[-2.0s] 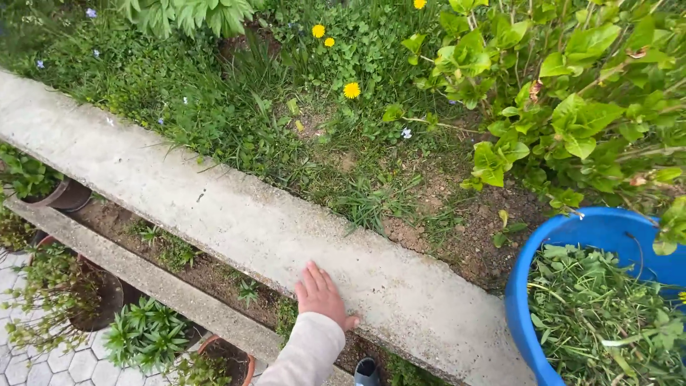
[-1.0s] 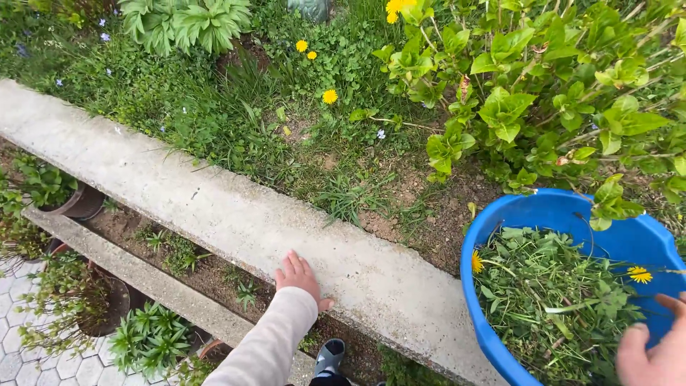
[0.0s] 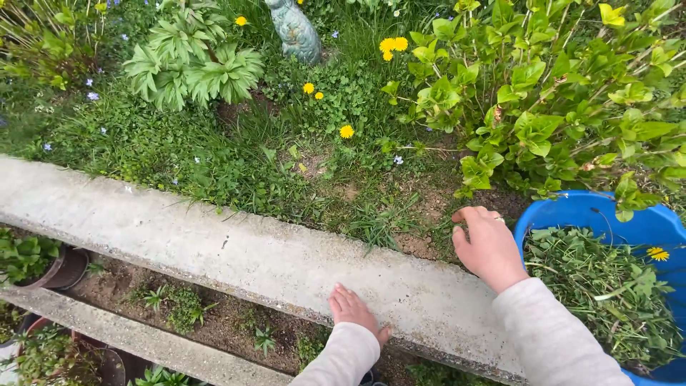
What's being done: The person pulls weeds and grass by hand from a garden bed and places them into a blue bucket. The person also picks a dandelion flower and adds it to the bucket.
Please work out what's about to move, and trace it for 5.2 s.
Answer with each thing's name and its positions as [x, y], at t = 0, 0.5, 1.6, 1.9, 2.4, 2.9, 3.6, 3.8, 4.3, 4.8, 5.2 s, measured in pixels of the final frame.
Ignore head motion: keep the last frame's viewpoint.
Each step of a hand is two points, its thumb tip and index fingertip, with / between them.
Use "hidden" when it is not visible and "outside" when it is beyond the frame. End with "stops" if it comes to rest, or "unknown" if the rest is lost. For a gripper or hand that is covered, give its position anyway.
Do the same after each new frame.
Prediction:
left hand: [389, 331]/[351, 291] [380, 300]/[362, 291] [382, 226]/[381, 212] [379, 229]/[373, 227] [377, 232]/[373, 234] [393, 240]/[390, 243] [402, 231]/[374, 226] [384, 243]/[376, 246] [412, 220]/[408, 232] [389, 221]/[372, 223] [376, 247]/[369, 247]
right hand: [458, 230]/[456, 221] [434, 271]/[432, 267] [397, 224]/[405, 208] [405, 232]/[409, 239] [398, 211]/[407, 220] [427, 212]/[433, 222] [414, 211]/[421, 220] [408, 217]/[415, 226] [421, 213]/[421, 222] [416, 208]/[422, 210] [407, 226]/[410, 223]

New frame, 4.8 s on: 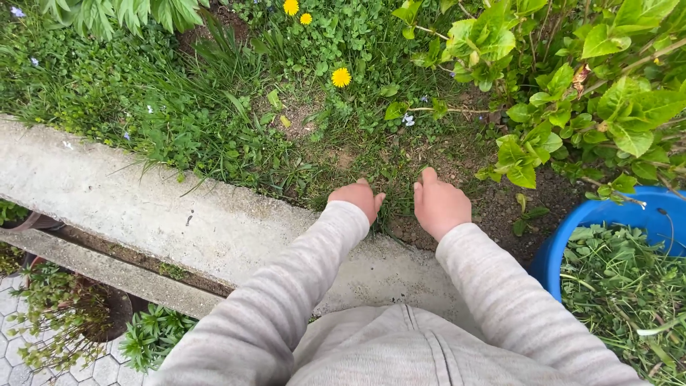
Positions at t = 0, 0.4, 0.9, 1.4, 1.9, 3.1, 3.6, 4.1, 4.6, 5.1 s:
left hand: [381, 198]/[360, 197] [364, 221]/[357, 221] [357, 220]/[356, 223] [380, 193]/[373, 196] [393, 212]/[362, 207] [418, 220]/[420, 208] [423, 219]/[419, 220] [403, 180]/[387, 186] [380, 224]/[348, 220] [367, 225]/[359, 227]
right hand: [416, 188]/[425, 190] [404, 201]/[408, 197] [392, 202]/[402, 213] [405, 220]/[412, 226] [444, 189]/[476, 186] [445, 217]/[444, 214] [445, 228]/[442, 232] [461, 188]/[467, 202] [438, 224]/[459, 242] [428, 195]/[436, 213]

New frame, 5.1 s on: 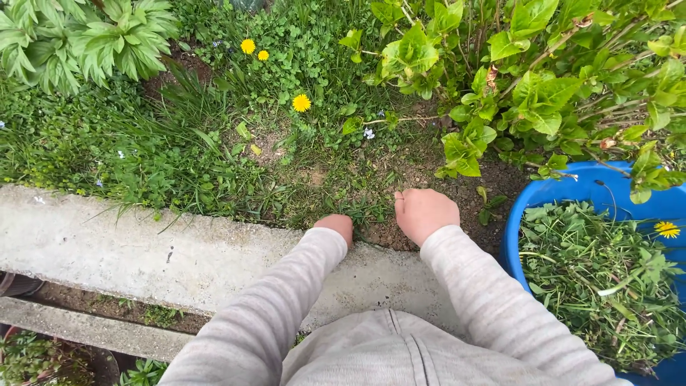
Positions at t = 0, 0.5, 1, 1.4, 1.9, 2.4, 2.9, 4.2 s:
handful of grass and weeds: hidden hidden [384, 178] [549, 153] [643, 210] hidden hidden hidden
left hand: [350, 235]/[342, 239] [351, 222]/[344, 222] [386, 180]/[390, 194] [548, 164]/[544, 166] [638, 219]/[630, 225] [576, 231]/[585, 239] [508, 194]/[509, 183] [311, 219]/[298, 196]
right hand: [397, 196]/[409, 212] [414, 235]/[432, 248] [409, 195]/[417, 218] [573, 148]/[548, 168] [657, 205]/[644, 198] [624, 221]/[625, 199] [552, 190]/[540, 194] [349, 217]/[333, 199]

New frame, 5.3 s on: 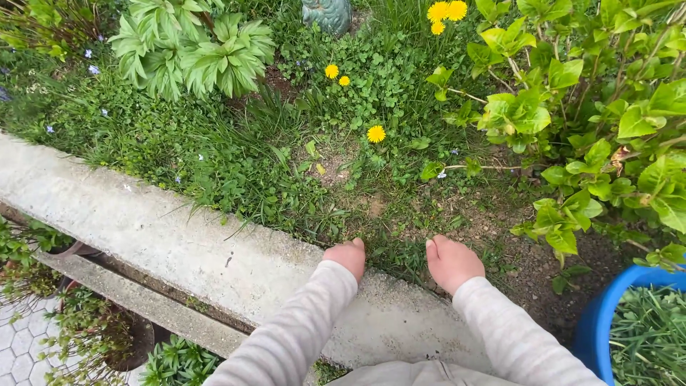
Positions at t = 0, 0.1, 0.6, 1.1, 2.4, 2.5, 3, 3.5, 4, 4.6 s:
yellow dandelion flower: [375, 134] [375, 134] [375, 134] [375, 134] [375, 134] [375, 134] [375, 134] [365, 144] [380, 125] [427, 129]
small bunch of leafy green weeds: hidden hidden hidden hidden [389, 191] [385, 195] [332, 160] [335, 164] [338, 168] hidden
left hand: [355, 261]/[354, 258] [355, 261]/[354, 260] [375, 263]/[374, 267] [376, 194]/[366, 188] [392, 194]/[387, 208] [387, 198]/[382, 209] [338, 160]/[347, 167] [342, 165]/[350, 173] [343, 172]/[349, 181] [354, 154]/[365, 135]
right hand: [428, 243]/[432, 253] [423, 245]/[430, 256] [428, 236]/[436, 255] [427, 202]/[438, 224] [432, 193]/[432, 210] [426, 189]/[427, 203] [384, 146]/[388, 145] [376, 149]/[369, 137] [383, 140]/[379, 152] [421, 153]/[417, 166]

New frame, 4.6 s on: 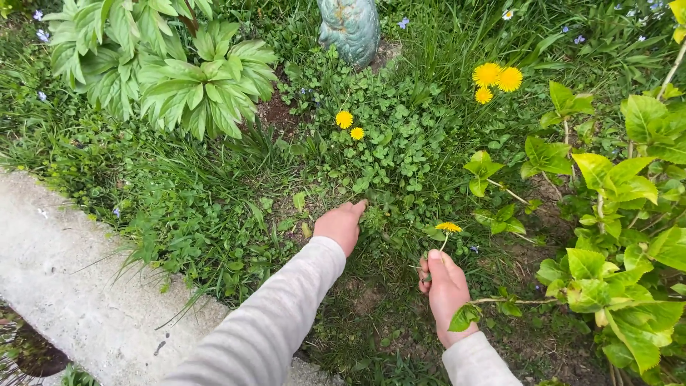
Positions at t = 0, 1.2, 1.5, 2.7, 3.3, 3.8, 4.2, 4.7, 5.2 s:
yellow dandelion flower: [448, 228] [437, 240] [437, 248] [398, 217] [406, 295] [395, 292] [408, 249] [401, 311] outside
small bunch of leafy green weeds: hidden hidden hidden hidden [340, 250] [318, 265] [371, 277] [344, 269] [374, 324]
left hand: [348, 225]/[365, 202] [398, 225]/[365, 240] [370, 254]/[369, 258] [365, 244]/[340, 245] [342, 262]/[335, 268] [316, 282]/[311, 273] [352, 295]/[358, 268] [350, 278]/[340, 299] [383, 336]/[359, 354]
right hand: [433, 252]/[425, 268] [424, 266]/[418, 286] [424, 274]/[418, 292] [390, 244]/[402, 253] [403, 328]/[411, 344] [393, 328]/[402, 334] [427, 291]/[441, 260] [417, 337]/[420, 339] outside

